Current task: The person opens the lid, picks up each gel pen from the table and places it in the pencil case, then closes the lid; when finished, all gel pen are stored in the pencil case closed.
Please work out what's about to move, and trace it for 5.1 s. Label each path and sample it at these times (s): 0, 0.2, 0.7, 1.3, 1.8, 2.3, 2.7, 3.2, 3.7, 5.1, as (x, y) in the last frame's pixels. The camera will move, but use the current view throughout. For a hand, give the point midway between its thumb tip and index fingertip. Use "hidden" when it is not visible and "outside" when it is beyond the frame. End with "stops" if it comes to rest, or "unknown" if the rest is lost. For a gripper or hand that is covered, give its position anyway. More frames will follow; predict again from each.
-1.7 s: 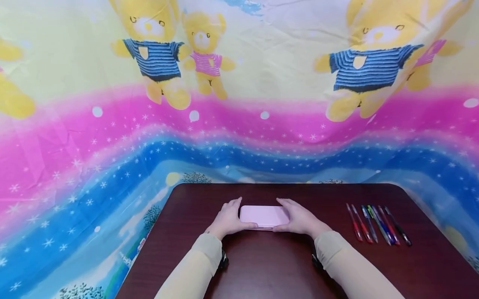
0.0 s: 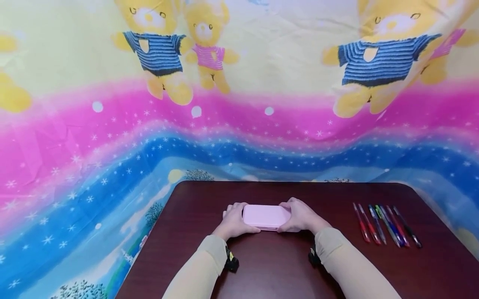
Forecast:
pink pencil case: (266, 218) (267, 217) (270, 218) (273, 218) (273, 211) stops
right hand: (280, 218) (280, 218) (281, 217) (285, 202) (290, 188) (289, 183) (289, 183) (291, 183) (322, 179) (414, 235)

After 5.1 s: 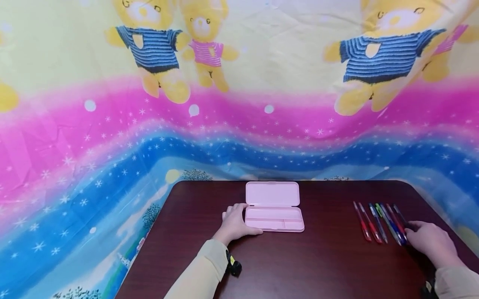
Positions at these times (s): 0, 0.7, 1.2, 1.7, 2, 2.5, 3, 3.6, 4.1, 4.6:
black gel pen: (406, 223) (402, 215) (348, 197) (294, 199) (274, 207) (269, 213) stops
right hand: (415, 233) (411, 223) (355, 201) (303, 202) (285, 210) (278, 214) (278, 215) (294, 201) (346, 201) (392, 222)

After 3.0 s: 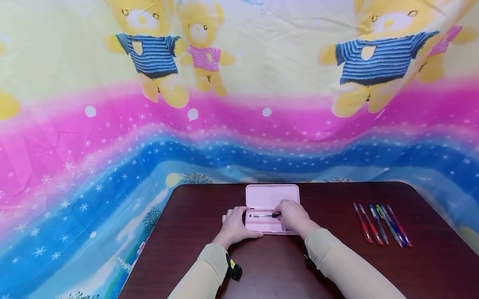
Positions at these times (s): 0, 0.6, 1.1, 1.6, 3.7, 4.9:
red gel pen: (400, 226) (400, 226) (400, 226) (400, 226) hidden (291, 209)
right hand: (278, 218) (294, 203) (346, 203) (392, 223) unknown

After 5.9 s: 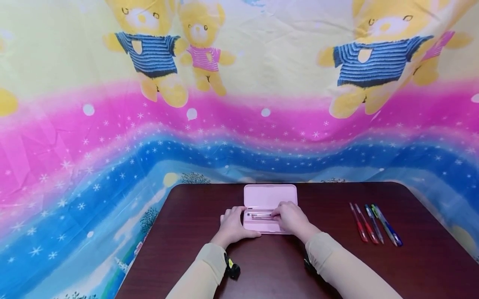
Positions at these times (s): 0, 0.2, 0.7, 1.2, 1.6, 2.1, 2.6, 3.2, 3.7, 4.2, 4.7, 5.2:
dark blue gel pen: (389, 226) (389, 226) (389, 226) (389, 226) (389, 226) (389, 226) (389, 226) (389, 226) (388, 225) (387, 225) (382, 220) (341, 206)
right hand: (276, 219) (275, 219) (276, 219) (282, 212) (311, 203) (357, 207) (395, 228) (398, 236) (396, 237) (394, 236) (390, 227) (352, 211)

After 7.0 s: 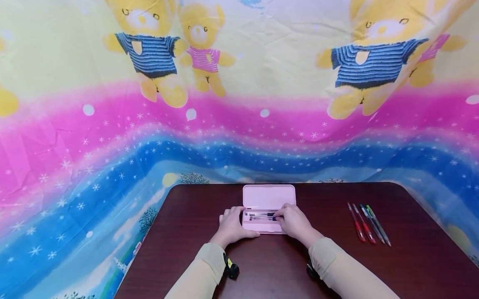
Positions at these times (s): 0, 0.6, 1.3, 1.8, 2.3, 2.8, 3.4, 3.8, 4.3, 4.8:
green-topped gel pen: (379, 225) (379, 225) (379, 225) (379, 225) (379, 225) (377, 223) (376, 220) (353, 211) (319, 205) (286, 212)
right hand: (280, 220) (281, 219) (326, 210) (369, 214) (386, 221) (385, 226) (382, 223) (360, 213) (325, 207) (292, 212)

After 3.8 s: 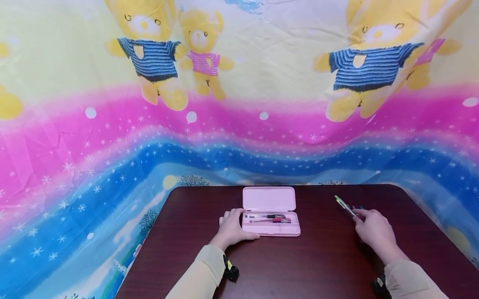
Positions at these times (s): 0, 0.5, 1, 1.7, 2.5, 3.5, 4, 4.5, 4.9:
green-topped gel pen: (352, 213) (319, 206) (285, 214) (270, 217) stops
right hand: (359, 215) (324, 209) (292, 214) (275, 218) (274, 219) (326, 200) (366, 205) (371, 213) (372, 217)

